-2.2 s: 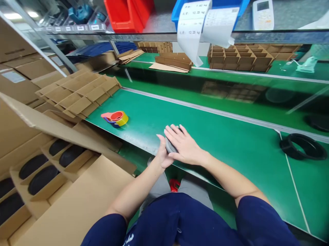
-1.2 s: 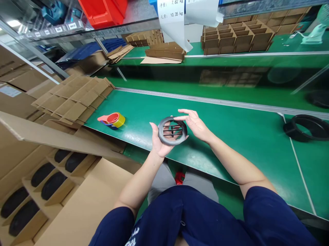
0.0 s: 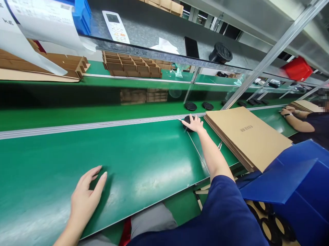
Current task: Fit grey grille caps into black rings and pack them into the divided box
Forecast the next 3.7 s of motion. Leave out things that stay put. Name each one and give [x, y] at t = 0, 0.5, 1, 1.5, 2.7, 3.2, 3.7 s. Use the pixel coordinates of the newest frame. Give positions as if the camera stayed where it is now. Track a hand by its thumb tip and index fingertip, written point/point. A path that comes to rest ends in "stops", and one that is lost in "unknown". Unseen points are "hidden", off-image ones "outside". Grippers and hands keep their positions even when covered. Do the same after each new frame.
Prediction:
grey grille cap: [189, 120] [192, 122] [124, 157] hidden hidden hidden hidden
black plastic ring: [189, 126] [192, 127] [117, 175] outside hidden hidden hidden
left hand: [106, 175]/[102, 170] [106, 174]/[104, 170] [106, 184]/[83, 171] unknown
right hand: [182, 121]/[190, 115] [191, 118]/[197, 118] [120, 150]/[124, 142] unknown

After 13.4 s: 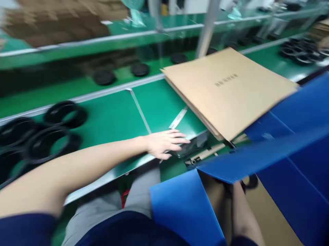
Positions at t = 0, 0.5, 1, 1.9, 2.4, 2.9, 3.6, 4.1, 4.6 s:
grey grille cap: [104, 77] [104, 77] [104, 77] [104, 77] [95, 83] outside [2, 154] [11, 157] [25, 156]
black plastic ring: hidden hidden [142, 145] [100, 144] stops
black plastic ring: hidden hidden [141, 96] [94, 118] stops
black plastic ring: hidden hidden [167, 75] [111, 107] stops
black plastic ring: hidden hidden [157, 145] [102, 134] stops
black plastic ring: [50, 144] [50, 144] [56, 151] outside stops
black plastic ring: [8, 167] [8, 167] [7, 174] outside stops
left hand: [170, 157]/[182, 156] [175, 156]/[188, 150] [69, 141]/[69, 124] [55, 211]/[67, 194] [78, 198]/[82, 181] outside outside outside outside/[18, 139]

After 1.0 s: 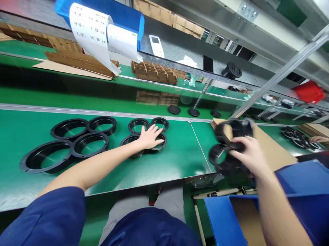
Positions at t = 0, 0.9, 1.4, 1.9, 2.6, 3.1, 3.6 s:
grey grille cap: [174, 109] [174, 109] [168, 109] [153, 116] [148, 134] [151, 138] [152, 139]
black plastic ring: [220, 157] [176, 148] stops
black plastic ring: [226, 133] [177, 131] stops
black plastic ring: [243, 130] [190, 129] stops
black plastic ring: [238, 159] [191, 143] stops
black plastic ring: [155, 142] [130, 140] stops
black plastic ring: [131, 145] [105, 150] stops
left hand: [164, 139]/[162, 129] [151, 180]/[160, 172] [150, 180]/[158, 168] [142, 137]/[141, 124] [137, 128]/[143, 122] [143, 131]/[148, 125] [139, 130]/[151, 129]
right hand: [224, 147]/[224, 140] [181, 121]/[183, 121] [171, 108]/[171, 110] [157, 121]/[163, 125] [157, 135]/[158, 132] [158, 134]/[153, 133] [159, 139]/[155, 133]

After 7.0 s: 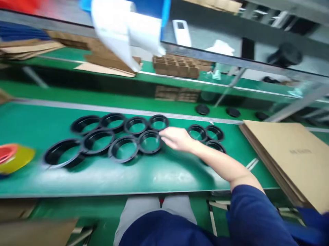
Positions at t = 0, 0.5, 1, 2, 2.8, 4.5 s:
grey grille cap: [203, 109] [201, 108] [162, 119] [188, 161] [202, 128] hidden
black plastic ring: [196, 133] [196, 133] [196, 133] [196, 133] [196, 133] outside
right hand: [164, 138]/[160, 136] [204, 109]/[205, 111] [168, 123]/[170, 127] [200, 149]/[185, 144] [191, 141]/[198, 121] [154, 172]/[152, 164]

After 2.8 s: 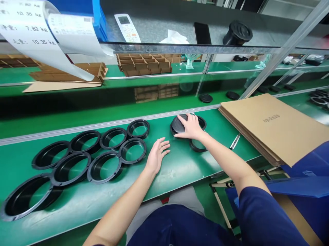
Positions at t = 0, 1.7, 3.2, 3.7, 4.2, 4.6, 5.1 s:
grey grille cap: [206, 98] [206, 98] [206, 98] [199, 96] [185, 95] [153, 132] [148, 146]
black plastic ring: [179, 128] outside hidden hidden hidden hidden hidden
black plastic ring: [198, 123] hidden [194, 123] [173, 134] [173, 134] [173, 134] hidden
left hand: [159, 139]/[165, 139] outside unknown
right hand: [174, 139]/[177, 117] [139, 184]/[138, 175] [194, 119]/[196, 123] [192, 102]/[192, 104] [185, 97]/[184, 97] [152, 147]/[154, 155] [161, 142]/[158, 136]

